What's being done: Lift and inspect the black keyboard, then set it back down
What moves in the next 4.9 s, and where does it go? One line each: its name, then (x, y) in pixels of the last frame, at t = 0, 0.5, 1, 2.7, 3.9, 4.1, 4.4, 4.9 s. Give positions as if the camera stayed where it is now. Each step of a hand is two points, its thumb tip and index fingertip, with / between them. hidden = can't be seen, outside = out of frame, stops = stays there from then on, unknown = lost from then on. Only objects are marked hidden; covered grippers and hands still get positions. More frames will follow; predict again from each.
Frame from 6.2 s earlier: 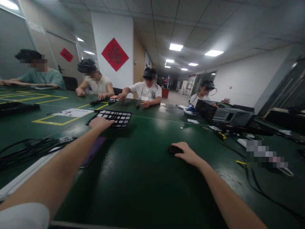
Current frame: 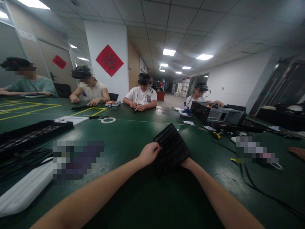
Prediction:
black keyboard: (172, 149) (172, 149) (172, 149) hidden (95, 133) (95, 133) (93, 132) (97, 132)
black computer mouse: hidden hidden hidden (172, 151) (202, 145) stops

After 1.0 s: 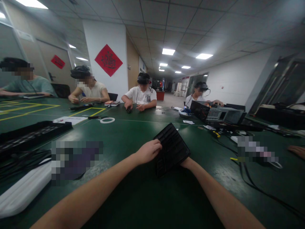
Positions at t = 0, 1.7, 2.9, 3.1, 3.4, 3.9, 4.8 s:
black keyboard: (171, 149) hidden (93, 133) (93, 133) (92, 132) (96, 132) (172, 147)
black computer mouse: hidden (171, 151) (201, 145) (201, 145) (200, 145) (201, 145) hidden
right hand: (169, 148)/(164, 147) (171, 156)/(168, 147) (200, 146)/(202, 142) (200, 147)/(201, 143) (200, 147)/(200, 143) (200, 147)/(201, 143) (171, 149)/(167, 143)

